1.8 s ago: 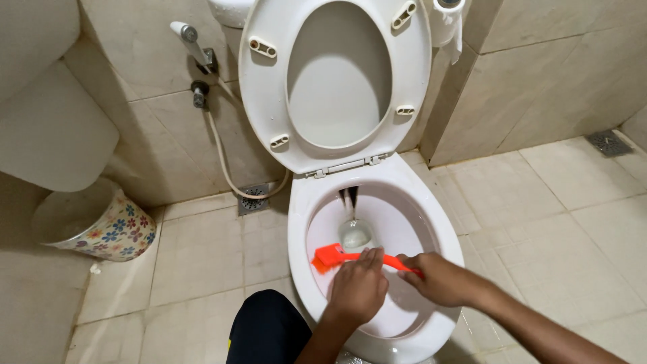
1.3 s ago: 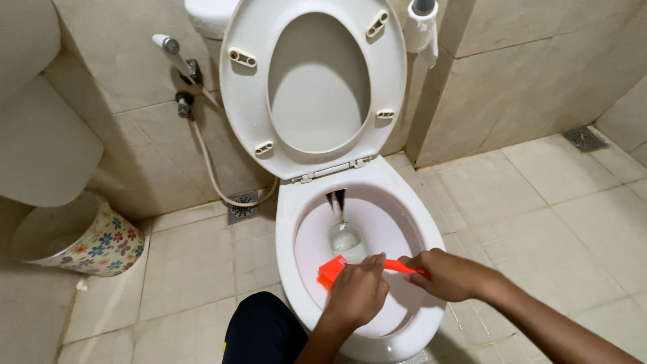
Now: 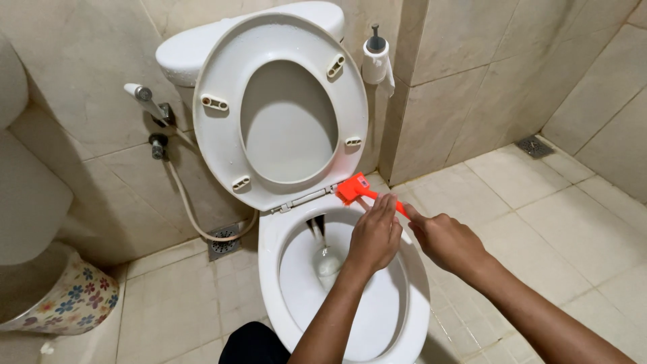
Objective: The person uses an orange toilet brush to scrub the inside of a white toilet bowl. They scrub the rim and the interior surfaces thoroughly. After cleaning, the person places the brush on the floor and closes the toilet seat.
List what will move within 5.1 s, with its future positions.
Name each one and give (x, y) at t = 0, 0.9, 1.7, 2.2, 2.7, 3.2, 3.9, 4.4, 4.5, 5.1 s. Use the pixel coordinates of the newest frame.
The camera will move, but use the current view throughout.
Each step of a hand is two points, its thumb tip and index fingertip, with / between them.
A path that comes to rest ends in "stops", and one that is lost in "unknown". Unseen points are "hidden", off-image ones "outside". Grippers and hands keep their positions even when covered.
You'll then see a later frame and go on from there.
orange toilet brush: (375, 196) (375, 194) (385, 190) (418, 209) (398, 197) (403, 205) (395, 196) (505, 144) (542, 112) outside
left hand: (396, 221)/(392, 196) (393, 213)/(389, 192) (412, 207)/(402, 185) (451, 226)/(438, 200) (423, 208)/(411, 191) (433, 221)/(417, 200) (420, 209)/(407, 192) (498, 156)/(494, 133) (531, 131)/(520, 115) outside
right hand: (417, 228)/(406, 207) (411, 222)/(401, 202) (434, 209)/(418, 190) (475, 223)/(448, 203) (443, 211)/(427, 196) (452, 223)/(435, 205) (443, 214)/(431, 193) (553, 142)/(548, 131) (601, 102)/(600, 86) outside

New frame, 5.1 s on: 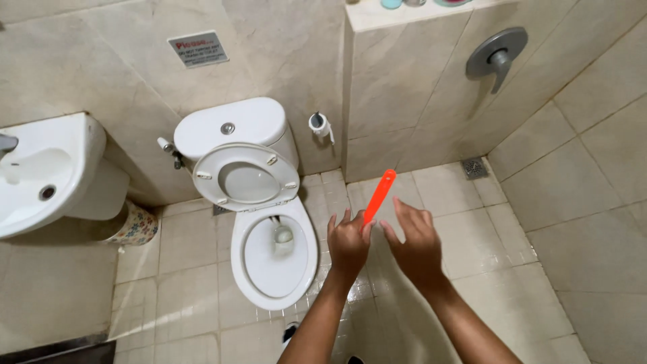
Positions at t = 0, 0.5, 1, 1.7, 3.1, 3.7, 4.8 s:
orange toilet brush: (373, 206) (382, 162) (385, 138) (377, 166) (360, 176) (361, 167) (361, 167)
left hand: (372, 221)/(368, 215) (376, 177)/(374, 169) (383, 144)/(381, 137) (381, 171)/(377, 171) (369, 186)/(356, 178) (370, 191)/(355, 179) (329, 190)/(302, 182)
right hand: (383, 225)/(395, 197) (372, 161)/(384, 162) (379, 133)/(384, 130) (378, 162)/(382, 161) (361, 177)/(362, 176) (371, 186)/(367, 170) (365, 154)/(350, 128)

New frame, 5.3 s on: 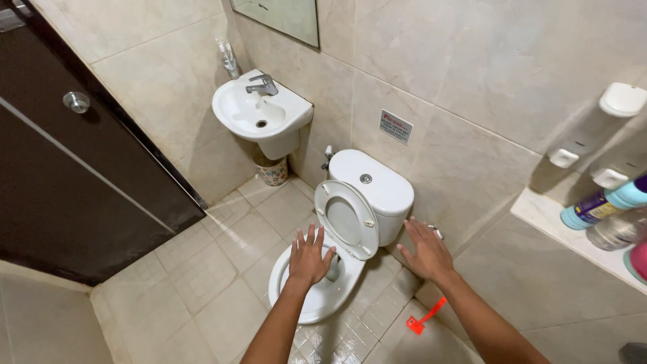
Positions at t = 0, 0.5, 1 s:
left hand: (334, 249)/(320, 226) (352, 203)/(339, 187) (362, 175)/(345, 161)
right hand: (400, 247)/(408, 219) (400, 202)/(405, 183) (378, 180)/(383, 162)

